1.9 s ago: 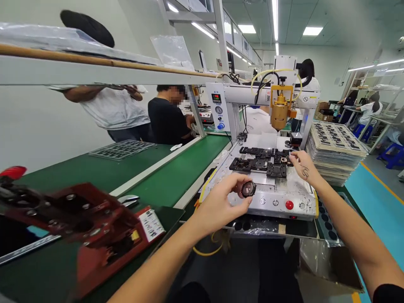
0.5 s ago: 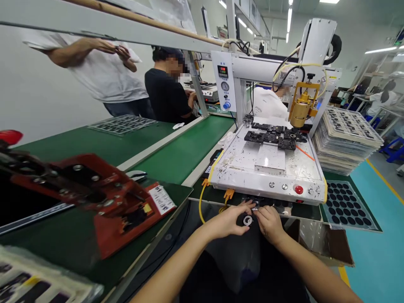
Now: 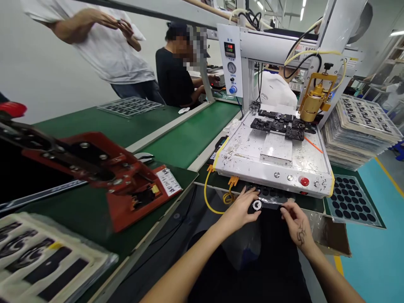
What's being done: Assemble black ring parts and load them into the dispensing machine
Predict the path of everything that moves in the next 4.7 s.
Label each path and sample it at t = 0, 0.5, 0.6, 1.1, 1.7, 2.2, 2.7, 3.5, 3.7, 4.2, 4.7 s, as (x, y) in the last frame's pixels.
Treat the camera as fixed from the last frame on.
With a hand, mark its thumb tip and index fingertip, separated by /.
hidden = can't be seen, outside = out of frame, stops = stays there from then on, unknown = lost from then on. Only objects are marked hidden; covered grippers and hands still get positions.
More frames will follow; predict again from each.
black ring part: (256, 205) (260, 213) (260, 215) (262, 218) (263, 221) (264, 221) (263, 219) (259, 217) stops
black round disc: (282, 206) (278, 209) (278, 211) (275, 219) (263, 221) (264, 221) (263, 218) (259, 216) stops
left hand: (257, 213)/(260, 203) (266, 219)/(262, 206) (262, 215)/(263, 206) (258, 219)/(264, 209) (261, 221)/(267, 209) (263, 222)/(269, 209) (263, 228)/(266, 211) (259, 222)/(261, 218) (259, 223)/(260, 220) stops
right hand: (282, 210)/(279, 209) (279, 206)/(282, 209) (281, 207)/(283, 211) (279, 214)/(283, 223) (270, 218)/(273, 226) (271, 218)/(275, 226) (268, 220)/(271, 220) (263, 216)/(262, 215) (262, 217)/(263, 218) stops

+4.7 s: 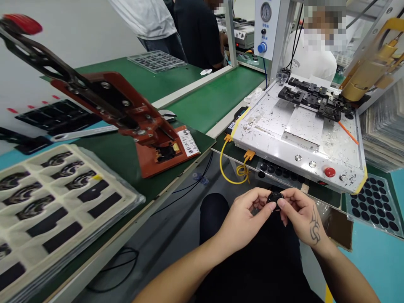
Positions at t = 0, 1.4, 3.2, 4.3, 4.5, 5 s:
black ring part: (275, 199) (275, 198) outside hidden hidden hidden
black ring part: hidden hidden hidden (351, 115) (351, 115) (334, 119)
black ring part: hidden hidden outside (333, 159) (372, 152) outside
black round disc: (275, 198) (275, 197) outside hidden hidden hidden
left hand: (274, 204)/(274, 201) (274, 201)/(275, 203) outside (322, 154)/(335, 154) (336, 122)/(343, 112) (336, 121)/(329, 117)
right hand: (278, 198)/(278, 202) (278, 198)/(278, 201) (268, 201)/(265, 194) (327, 167)/(329, 154) (363, 158)/(365, 149) outside

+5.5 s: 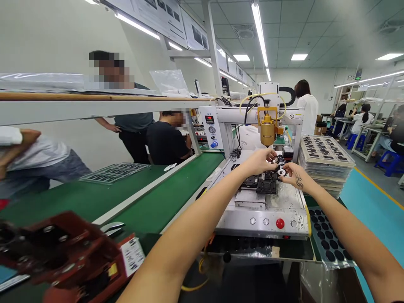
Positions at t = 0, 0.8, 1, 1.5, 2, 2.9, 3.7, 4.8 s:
black ring part: (276, 159) (227, 207) (218, 225) (212, 283) (222, 273) (224, 269) (229, 292) (234, 296)
black ring part: (282, 172) (275, 174) (274, 176) (274, 176) hidden hidden hidden hidden
black round disc: hidden hidden hidden hidden hidden (251, 265) (256, 279) (239, 298)
left hand: (276, 167)/(276, 160) (227, 215)/(232, 199) (218, 233)/(222, 215) (214, 293)/(218, 273) (223, 288)/(227, 270) (227, 282)/(228, 266) (224, 290)/(235, 276) (227, 295)/(239, 277)
right hand: (281, 178)/(283, 173) (272, 173)/(274, 174) (286, 177)/(285, 177) (278, 244)/(279, 243) (232, 258)/(230, 253) (249, 271)/(246, 272) (251, 272)/(258, 280) (239, 288)/(245, 300)

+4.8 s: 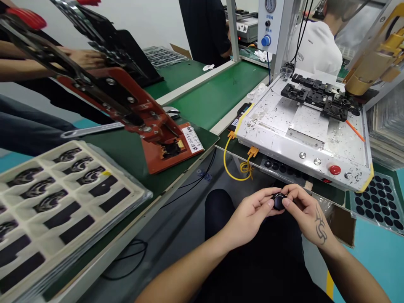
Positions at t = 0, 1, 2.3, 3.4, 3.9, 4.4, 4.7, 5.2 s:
black ring part: (278, 201) (276, 200) (277, 196) outside outside outside outside hidden
black ring part: hidden hidden hidden hidden hidden (70, 164) (204, 144) (346, 176)
black round disc: (278, 202) (276, 200) (277, 195) outside outside outside outside hidden
left hand: (278, 201)/(283, 191) (274, 207)/(277, 182) (276, 201)/(278, 198) outside (77, 171)/(61, 171) (73, 154)/(61, 153) (195, 141)/(199, 140) (296, 169)/(309, 168)
right hand: (285, 199)/(287, 208) (279, 201)/(277, 194) (280, 197)/(279, 197) (263, 196)/(261, 188) (268, 198)/(265, 190) (276, 200)/(271, 196) (283, 187)/(276, 198) (297, 178)/(299, 157)

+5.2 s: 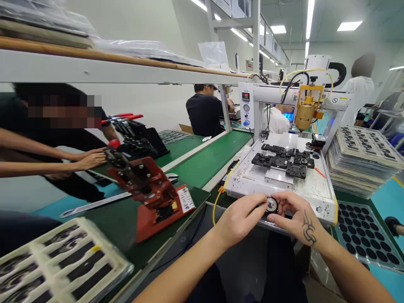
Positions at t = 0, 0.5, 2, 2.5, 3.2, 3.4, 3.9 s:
black ring part: (303, 161) (303, 161) (282, 155) (269, 172) (283, 230) (279, 243) (279, 241)
black ring part: (271, 205) (341, 179) (307, 157) (306, 159) (298, 157) stops
left hand: (263, 209)/(272, 207) (297, 165)/(298, 157) (284, 162)/(284, 154) (271, 179)/(273, 167) (285, 243)/(288, 231) (279, 252)/(283, 241) (279, 250)/(284, 238)
right hand: (268, 217)/(268, 200) (324, 190)/(328, 182) (302, 163)/(303, 160) (299, 159)/(302, 161) (326, 210)/(332, 211) (307, 233)/(302, 231) (291, 237)/(286, 228)

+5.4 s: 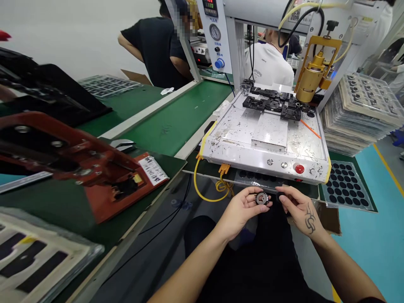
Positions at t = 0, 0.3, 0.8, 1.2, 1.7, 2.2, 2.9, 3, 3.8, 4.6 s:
black ring part: (261, 199) (261, 203) (261, 206) (263, 207) (263, 207) (264, 208) (264, 207) (264, 206) (261, 200) (260, 205)
black round disc: (278, 194) (275, 199) (275, 205) (263, 207) (263, 208) (264, 208) (264, 206) (264, 206) (261, 200) (260, 204)
left hand: (269, 209)/(262, 193) (259, 200)/(263, 195) (257, 205)/(263, 196) (259, 206)/(265, 196) (262, 208)/(267, 197) (262, 208)/(267, 197) (266, 211)/(268, 199) (266, 211)/(268, 200) (262, 206)/(262, 202) (260, 209)/(261, 207)
right hand: (280, 195)/(275, 189) (275, 196)/(280, 197) (278, 201)/(281, 209) (269, 204)/(274, 210) (269, 205)/(273, 211) (270, 205)/(274, 212) (270, 205)/(274, 212) (270, 205)/(274, 212) (265, 198)/(267, 199) (262, 205)/(264, 206)

